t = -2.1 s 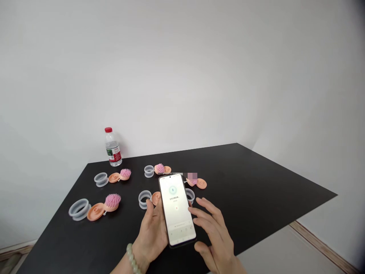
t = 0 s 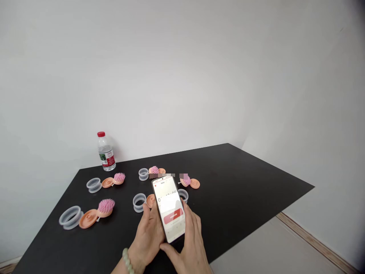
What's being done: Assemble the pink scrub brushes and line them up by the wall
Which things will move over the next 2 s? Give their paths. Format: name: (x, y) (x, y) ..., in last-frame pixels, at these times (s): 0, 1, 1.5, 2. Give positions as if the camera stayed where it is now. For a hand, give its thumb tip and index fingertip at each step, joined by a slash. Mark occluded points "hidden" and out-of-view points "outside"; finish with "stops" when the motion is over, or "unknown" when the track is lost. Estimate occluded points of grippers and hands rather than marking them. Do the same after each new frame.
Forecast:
smartphone with lit screen: (169, 208) (220, 184) (215, 180) (219, 181)
right hand: (162, 239)/(184, 203) (222, 199)/(227, 180) (217, 195)/(221, 177) (215, 197)/(218, 183)

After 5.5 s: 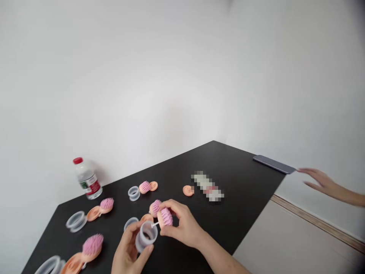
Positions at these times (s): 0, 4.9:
round peach lid: (188, 190) (173, 223)
right hand: (157, 235)/(157, 212) (176, 228)/(181, 223)

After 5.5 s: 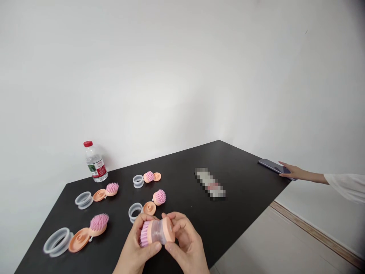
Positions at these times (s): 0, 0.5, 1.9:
clear plastic brush body: (159, 231) (157, 241) (163, 238)
pink bristle brush head: (147, 234) (147, 237) (150, 241)
round peach lid: (168, 230) (168, 243) (171, 237)
left hand: (160, 241)/(156, 225) (155, 241)/(159, 238) (165, 261)/(158, 229)
right hand: (168, 244)/(172, 235) (169, 249)/(159, 240) (168, 251)/(166, 227)

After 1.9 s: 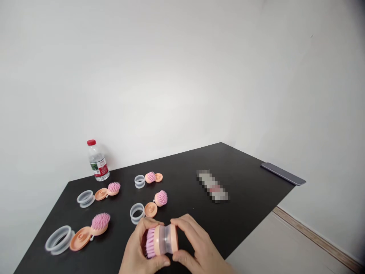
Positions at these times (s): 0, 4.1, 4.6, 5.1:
clear plastic brush body: (165, 240) (164, 158) stops
pink bristle brush head: (153, 242) (164, 154) stops
round peach lid: (174, 238) (164, 160) stops
left hand: (168, 263)/(160, 230) (146, 219)/(142, 205) (139, 219)/(135, 201) (134, 218)/(132, 206)
right hand: (171, 252)/(169, 228) (171, 184)/(171, 177) (157, 209)/(157, 186) (148, 221)/(143, 207)

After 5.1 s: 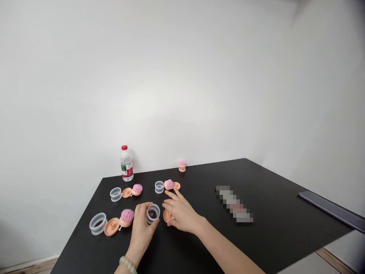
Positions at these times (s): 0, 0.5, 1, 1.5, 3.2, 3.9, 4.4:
clear plastic brush body: (153, 214) (154, 214) (157, 216) (161, 219) (159, 217) stops
pink bristle brush head: (178, 206) (178, 207) (177, 203) (169, 214) stops
left hand: (155, 218)/(154, 207) (160, 216)/(153, 204) (163, 219)/(159, 208) (168, 224)/(166, 209) unknown
right hand: (167, 224)/(163, 211) (172, 217)/(168, 202) (176, 211)/(172, 197) (170, 224)/(162, 204) (169, 230)/(164, 202) (164, 225)/(165, 207) (166, 226)/(165, 207)

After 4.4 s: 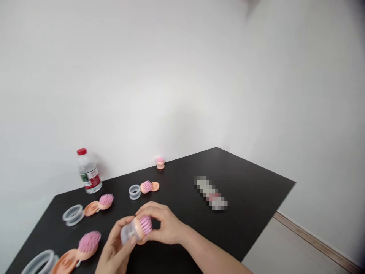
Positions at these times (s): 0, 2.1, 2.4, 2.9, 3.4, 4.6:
pink bristle brush head: (143, 226) (142, 223) (143, 226) (137, 227) hidden (120, 234)
left hand: (137, 233)/(134, 221) (141, 235)/(131, 223) (142, 241)/(136, 227) (140, 233)/(133, 219) unknown
right hand: (137, 249)/(136, 223) (138, 241)/(137, 207) (140, 248)/(137, 215) (136, 245)/(137, 209) (142, 249)/(135, 235) (132, 261)/(136, 221)

